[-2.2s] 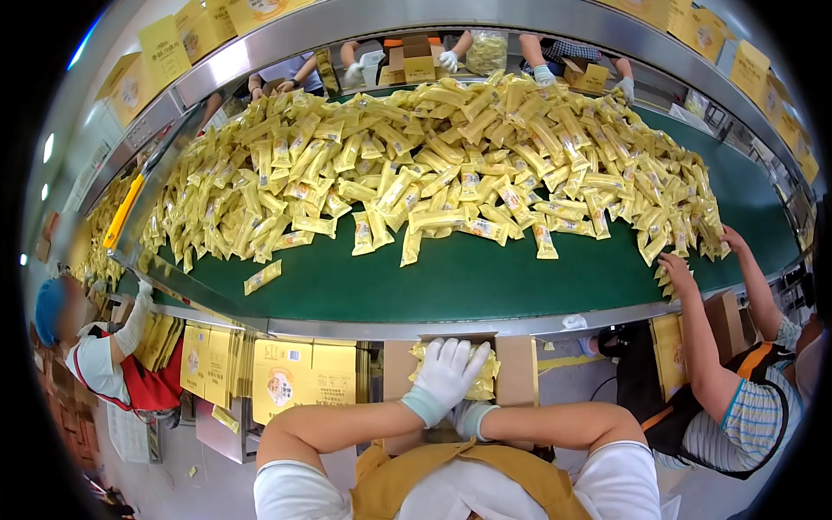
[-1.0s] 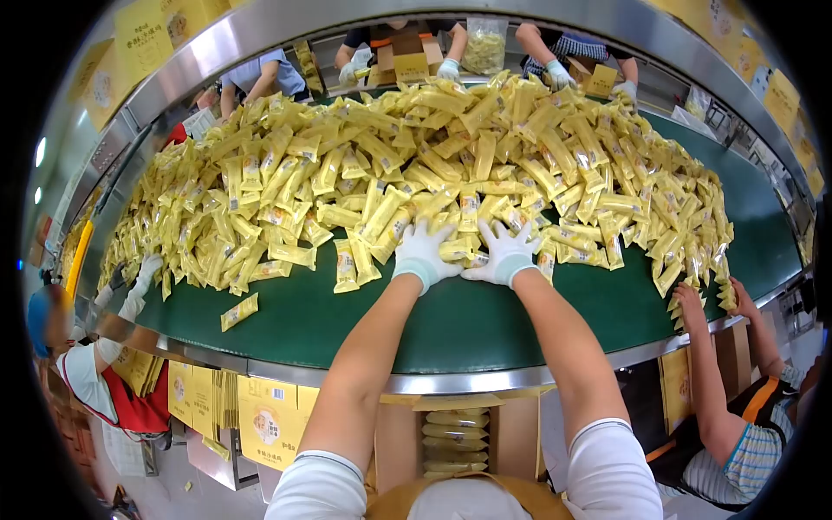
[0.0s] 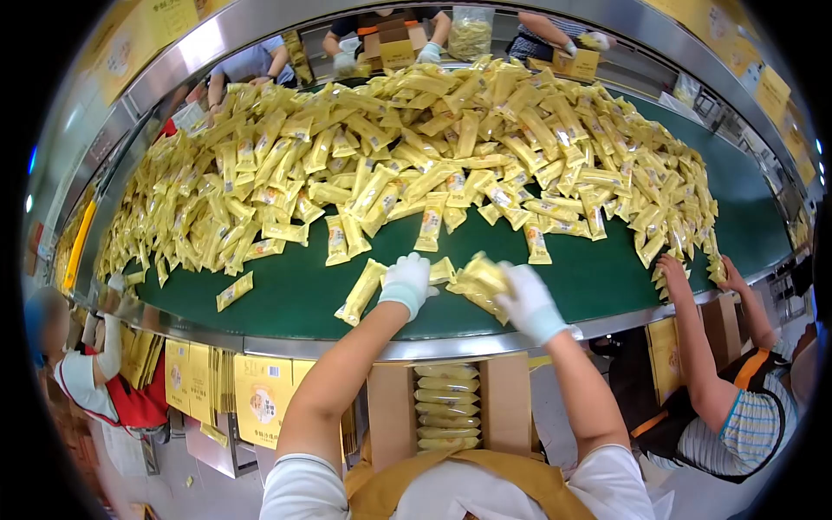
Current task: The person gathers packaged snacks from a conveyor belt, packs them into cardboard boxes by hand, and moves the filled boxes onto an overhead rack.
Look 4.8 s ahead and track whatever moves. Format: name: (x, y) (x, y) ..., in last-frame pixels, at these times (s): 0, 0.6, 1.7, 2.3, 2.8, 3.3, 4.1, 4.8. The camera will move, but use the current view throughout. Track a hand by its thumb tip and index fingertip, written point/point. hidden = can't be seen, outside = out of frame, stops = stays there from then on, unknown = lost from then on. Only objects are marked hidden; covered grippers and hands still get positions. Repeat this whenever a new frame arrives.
bunch of yellow snack packets: (419, 274) (371, 278) (388, 298) (389, 255) (442, 243) (422, 291) (452, 424) (452, 385)
bunch of yellow snack packets: (486, 285) (533, 225) (510, 291) (489, 219) (514, 277) (510, 283) (476, 365) (438, 441)
left hand: (434, 290)/(423, 270) (374, 301)/(357, 280) (397, 326)/(377, 273) (392, 240)/(396, 236) (466, 251)/(438, 232) (432, 320)/(409, 257) (457, 457)/(454, 367) (436, 420)/(454, 374)
right hand: (499, 298)/(502, 266) (527, 240)/(543, 227) (502, 315)/(523, 266) (477, 202)/(490, 205) (507, 303)/(522, 266) (506, 314)/(526, 250) (426, 441)/(411, 414) (466, 452)/(450, 436)

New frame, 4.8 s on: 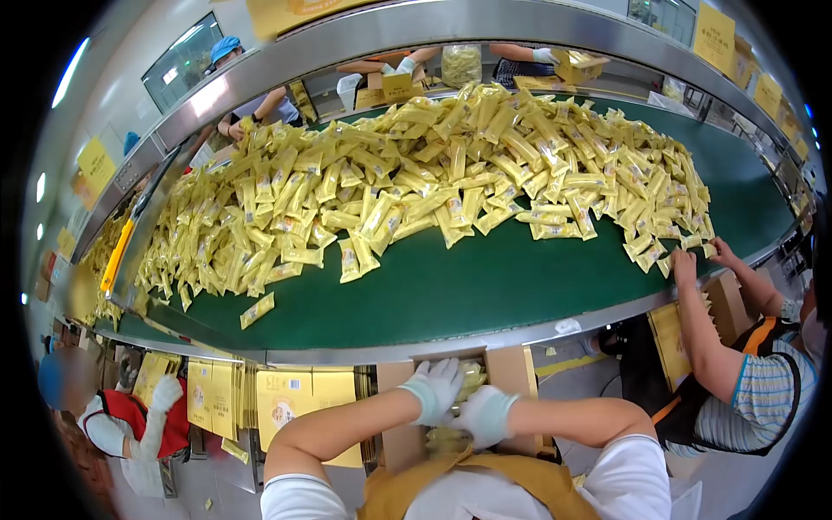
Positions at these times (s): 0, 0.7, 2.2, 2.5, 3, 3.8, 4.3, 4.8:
bunch of yellow snack packets: hidden (362, 251) (381, 292) (364, 298) (364, 298) (386, 313) (371, 307) (457, 379)
bunch of yellow snack packets: hidden (558, 226) (475, 285) (489, 286) (421, 300) (491, 298) (466, 392) (446, 446)
left hand: (445, 413)/(460, 369) (398, 246)/(373, 220) (387, 304)/(372, 293) (373, 308)/(356, 297) (370, 311)/(355, 298) (394, 325)/(382, 292) (381, 323)/(360, 289) (456, 402)/(446, 348)
right hand: (473, 439)/(458, 426) (532, 222)/(546, 205) (482, 298)/(486, 278) (495, 303)/(501, 285) (436, 300)/(433, 294) (494, 322)/(488, 273) (480, 421)/(455, 364) (454, 449)/(437, 422)

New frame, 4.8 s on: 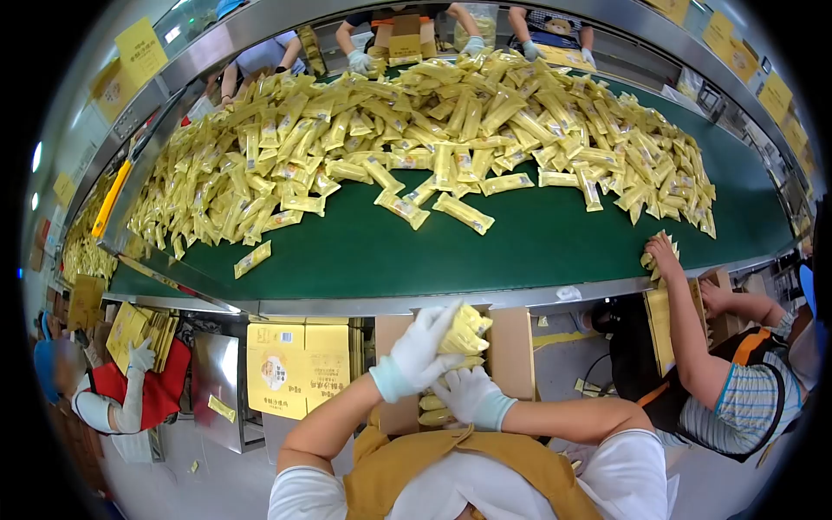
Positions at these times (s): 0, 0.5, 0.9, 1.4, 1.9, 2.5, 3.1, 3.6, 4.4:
yellow cardboard box: (455, 370) (455, 370) (455, 371) (480, 316) outside hidden hidden hidden hidden
bunch of yellow snack packets: (462, 333) (453, 342) (453, 348) (453, 348) (453, 348) hidden hidden hidden hidden
bunch of yellow snack packets: (442, 406) (465, 402) (465, 402) (465, 402) (465, 402) hidden hidden hidden hidden
heap of yellow snack packets: hidden hidden hidden hidden hidden (487, 97) (499, 133) (489, 162) (460, 208)
left hand: (460, 357)/(453, 299) (485, 410)/(476, 350) (480, 400)/(475, 343) (453, 379)/(450, 351) (362, 60)/(368, 42) (402, 22)/(392, 4) (459, 133)/(435, 120) (450, 164)/(450, 151) (415, 247)/(408, 240)
right hand: (449, 409)/(434, 380) (500, 368)/(507, 357) (469, 322)/(482, 314) (545, 292)/(548, 291) (596, 23)/outside (511, 4)/outside (563, 114)/(572, 116) (516, 158)/(522, 152) (503, 236)/(510, 229)

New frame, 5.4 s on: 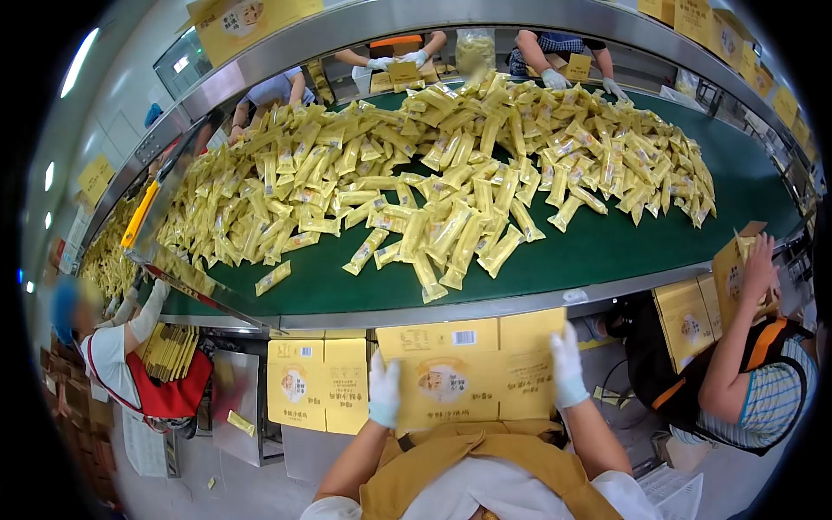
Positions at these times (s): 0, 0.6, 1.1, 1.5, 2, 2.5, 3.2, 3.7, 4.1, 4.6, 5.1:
yellow cardboard box: (473, 372) (520, 369) (470, 380) (467, 378) (469, 371) (488, 353) (467, 374) (474, 369) stops
heap of yellow snack packets: (455, 234) (455, 234) (455, 234) (455, 234) (455, 234) (455, 234) (455, 234) (455, 234) (464, 217) hidden hidden
left hand: (395, 360)/(393, 345) (447, 444)/(476, 430) (445, 412)/(428, 403) (459, 390)/(462, 366) (466, 430)/(479, 367) (424, 358)/(437, 316) (438, 363)/(432, 364) (430, 361)/(422, 344) (465, 270)/(456, 231) (428, 275)/(434, 251) (450, 249)/(447, 226)
right hand: (556, 334)/(559, 319) (600, 331)/(598, 307) (534, 377)/(541, 366) (498, 441)/(490, 392) (482, 392)/(507, 332) (539, 337)/(543, 314) (489, 381)/(512, 343) (513, 361)/(517, 343) (479, 240)/(491, 215) (502, 250)/(515, 231) (532, 276)/(516, 268)

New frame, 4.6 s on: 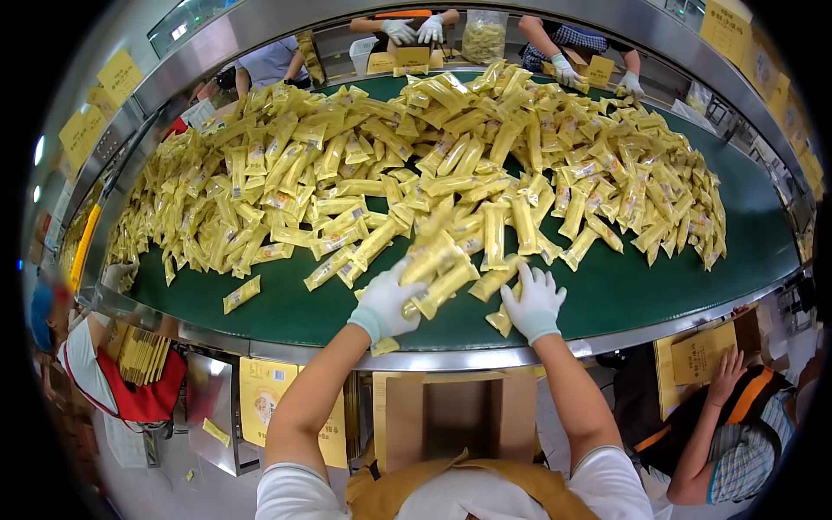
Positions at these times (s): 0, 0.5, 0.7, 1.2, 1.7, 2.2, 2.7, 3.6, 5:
bunch of yellow snack packets: (432, 264) (429, 267) (443, 280) (389, 298) (373, 298) (369, 300) (354, 290) (373, 291) (403, 409)
bunch of yellow snack packets: (507, 312) (520, 330) (516, 291) (517, 308) (409, 322) (516, 316) (514, 310) (509, 275) (442, 448)
left hand: (416, 317)/(426, 288) (445, 289)/(444, 260) (462, 304)/(454, 280) (400, 323)/(385, 306) (379, 319)/(362, 304) (358, 309)/(359, 287) (365, 310)/(348, 280) (389, 275)/(385, 270) (410, 457)/(409, 352)
right hand: (505, 291)/(522, 268) (537, 328)/(520, 318) (530, 293)/(513, 285) (522, 323)/(523, 303) (427, 311)/(423, 310) (526, 324)/(526, 299) (512, 336)/(522, 292) (505, 299)/(508, 257) (463, 462)/(441, 419)

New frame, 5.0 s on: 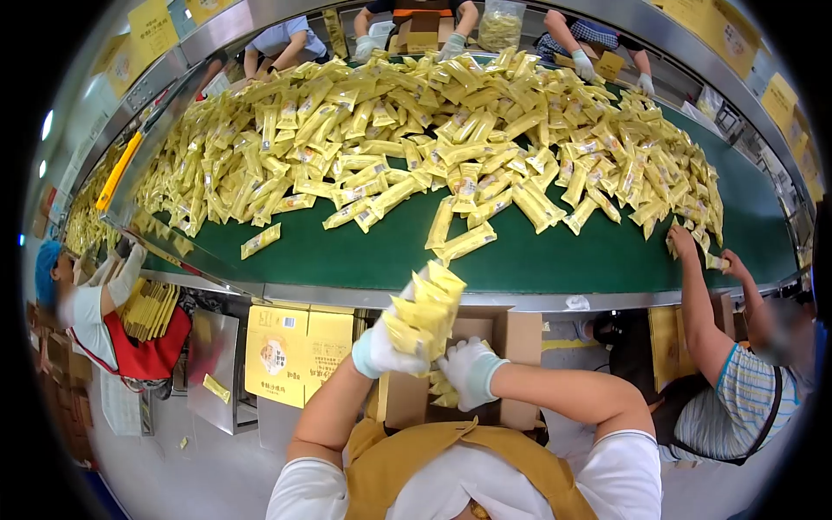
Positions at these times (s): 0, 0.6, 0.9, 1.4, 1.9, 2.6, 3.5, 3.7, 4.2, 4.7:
bunch of yellow snack packets: (424, 312) (465, 343) (465, 350) (467, 336) stops
bunch of yellow snack packets: (449, 385) (447, 406) (464, 385) stops
bunch of yellow snack packets: hidden hidden hidden hidden (461, 214) (423, 241) (451, 275) (447, 276) (431, 258) (428, 261)
bunch of yellow snack packets: hidden hidden hidden hidden (537, 205) (527, 264) (498, 250) (482, 269) (482, 240) (495, 262)
left hand: (425, 367)/(428, 271) (470, 347)/(485, 315) (466, 361)/(486, 320) (470, 382)/(489, 346) (492, 235)/(471, 182) (426, 255)/(421, 222) (441, 282)/(440, 266) (432, 282)/(441, 266) (418, 256)/(433, 244) (425, 293)/(423, 231)
right hand: (468, 401)/(449, 356) (460, 427)/(457, 392) (479, 443)/(434, 426) (535, 415)/(511, 387) (503, 194)/(514, 173) (534, 282)/(535, 254) (498, 264)/(495, 244) (489, 277)/(486, 259) (493, 245)/(488, 236) (500, 281)/(505, 241)

